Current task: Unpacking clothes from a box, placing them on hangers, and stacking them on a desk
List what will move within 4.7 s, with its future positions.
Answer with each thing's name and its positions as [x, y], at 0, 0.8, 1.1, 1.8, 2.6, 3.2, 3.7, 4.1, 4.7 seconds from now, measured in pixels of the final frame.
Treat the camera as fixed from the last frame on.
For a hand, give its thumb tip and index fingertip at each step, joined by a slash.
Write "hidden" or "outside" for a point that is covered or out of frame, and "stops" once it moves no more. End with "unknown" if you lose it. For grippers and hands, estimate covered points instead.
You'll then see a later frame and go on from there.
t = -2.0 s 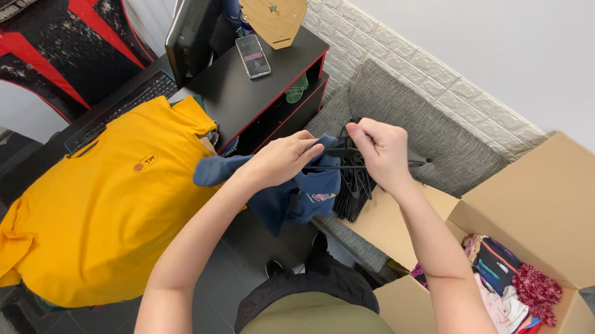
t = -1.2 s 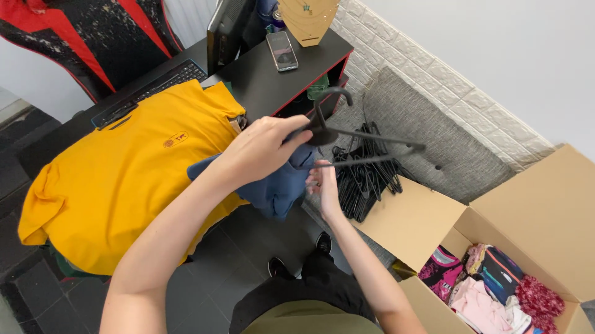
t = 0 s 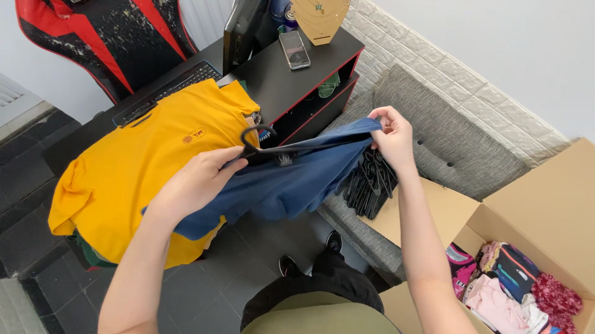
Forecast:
dark blue t-shirt: [279, 186] [284, 179] [295, 185] [312, 212] [229, 214] [42, 80] [82, 101] [93, 77] [221, 48]
black plastic hanger: [260, 153] [313, 111] [318, 117] [296, 162] [207, 146] [88, 47] [120, 95] [129, 94] hidden
left hand: [238, 158]/[245, 149] [231, 138]/[227, 122] [196, 173]/[200, 165] [255, 216]/[251, 218] [148, 284]/[120, 287] [62, 196]/[73, 223] [78, 184]/[60, 176] [146, 158]/[149, 154] [226, 135]/[232, 136]
right hand: [368, 123]/[370, 117] [327, 109]/[322, 102] [335, 112]/[326, 110] [308, 151]/[302, 150] [293, 109]/[289, 109] [166, 38]/[164, 37] [174, 88]/[181, 86] [186, 79]/[185, 79] [333, 170]/[332, 170]

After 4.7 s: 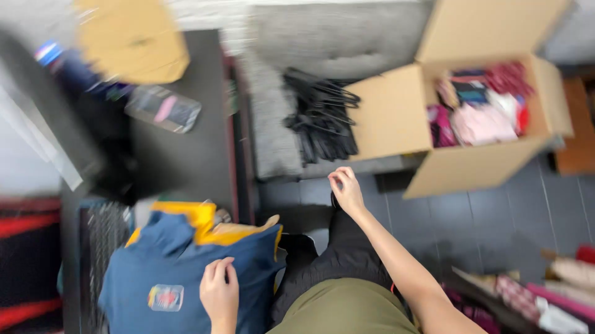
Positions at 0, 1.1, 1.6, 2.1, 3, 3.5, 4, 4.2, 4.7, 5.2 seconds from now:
dark blue t-shirt: [181, 283] hidden hidden hidden hidden [218, 298] stops
pink and black jersey: [441, 127] [441, 127] [425, 132] [449, 106] [445, 110] [431, 105] [440, 105] [442, 108] [415, 110] [410, 125]
left hand: [225, 264]/[231, 259] [342, 181]/[344, 175] unknown
right hand: [330, 178]/[329, 178] [452, 149]/[450, 154] [425, 144]/[436, 155] [440, 119]/[446, 122] [468, 115]/[484, 93] [449, 127]/[463, 89] [527, 75]/[531, 67] [562, 54]/[563, 47] [546, 30]/[541, 30] [558, 38]/[549, 40]

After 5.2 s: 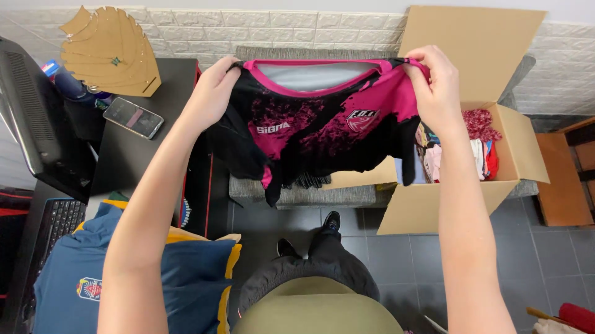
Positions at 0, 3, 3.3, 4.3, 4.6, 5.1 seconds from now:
pink and black jersey: [311, 130] [294, 162] [272, 127] [265, 296] [278, 333] [269, 327]
black plastic hanger: hidden [316, 69] [316, 76] [282, 209] [290, 242] [278, 233]
left hand: [237, 68]/[236, 81] [275, 176]/[276, 176] [254, 125]/[260, 132] [260, 229]/[255, 235] [270, 254]/[267, 246] [264, 253]/[256, 242]
right hand: [411, 63]/[405, 64] [354, 44]/[351, 54] [371, 29]/[364, 43] [277, 171]/[281, 182] [275, 201]/[280, 210] [323, 234]/[327, 213]

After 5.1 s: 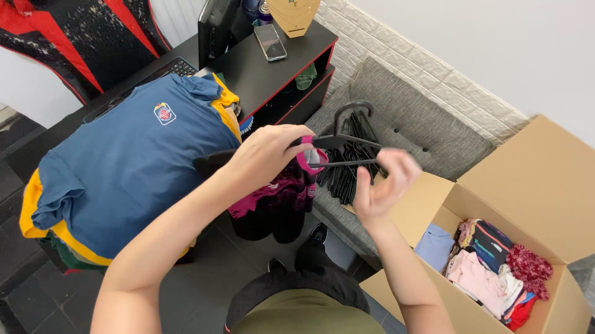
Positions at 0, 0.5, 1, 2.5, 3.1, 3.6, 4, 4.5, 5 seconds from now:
pink and black jersey: [271, 197] [282, 192] [299, 195] [308, 193] [278, 201] [253, 227] [193, 190] [138, 143] [153, 160]
black plastic hanger: [330, 142] [334, 162] [267, 154] [314, 155] [265, 185] [213, 209] [138, 140] [61, 63] [107, 96]
left hand: [311, 145]/[311, 137] [316, 160]/[316, 151] [249, 156]/[252, 148] [235, 170]/[229, 147] [225, 223]/[221, 220] [186, 281]/[179, 275] [81, 245]/[70, 244] [3, 121]/outside [69, 146]/[54, 147]
right hand: [358, 170]/[373, 156] [313, 172]/[312, 166] [389, 158]/[385, 147] [324, 153]/[322, 151] [335, 161]/[329, 158] [284, 153]/[286, 150] [221, 96]/[225, 91] [135, 48]/[150, 51] [170, 81]/[172, 74]

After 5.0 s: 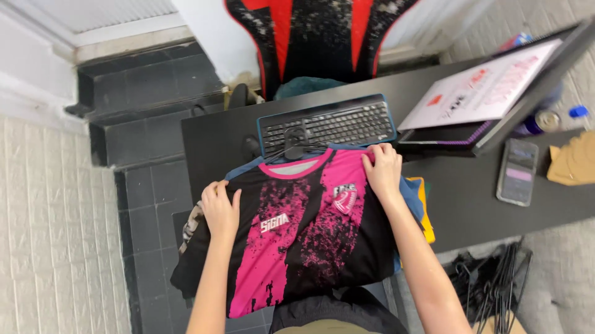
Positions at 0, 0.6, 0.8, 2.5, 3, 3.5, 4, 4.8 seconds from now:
pink and black jersey: [297, 232] [341, 211] stops
left hand: [239, 190]/[227, 184] [392, 311]/[395, 322] [397, 318]/[402, 332] outside outside outside outside outside
right hand: [363, 156]/[369, 151] [435, 303]/[431, 299] outside outside outside outside outside outside

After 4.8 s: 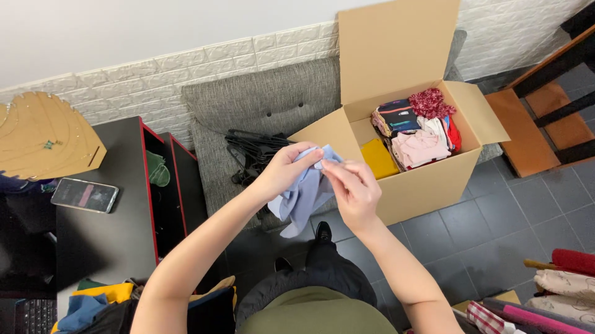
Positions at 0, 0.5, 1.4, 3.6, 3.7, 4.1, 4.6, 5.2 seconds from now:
light blue collared shirt: [302, 193] [282, 223] [264, 205] hidden [249, 193] [222, 156] [185, 134] [215, 225]
black plastic hanger: hidden hidden hidden [273, 118] [277, 117] [269, 103] [257, 74] [247, 155]
left hand: [322, 153]/[327, 156] [299, 183]/[304, 183] [254, 197]/[245, 196] unknown
right hand: [327, 169]/[324, 164] [348, 174]/[341, 161] [289, 188]/[277, 171] [273, 129]/[267, 120] [275, 128]/[270, 118] [271, 97]/[272, 100] [249, 76]/[256, 66] [225, 169]/[232, 148]

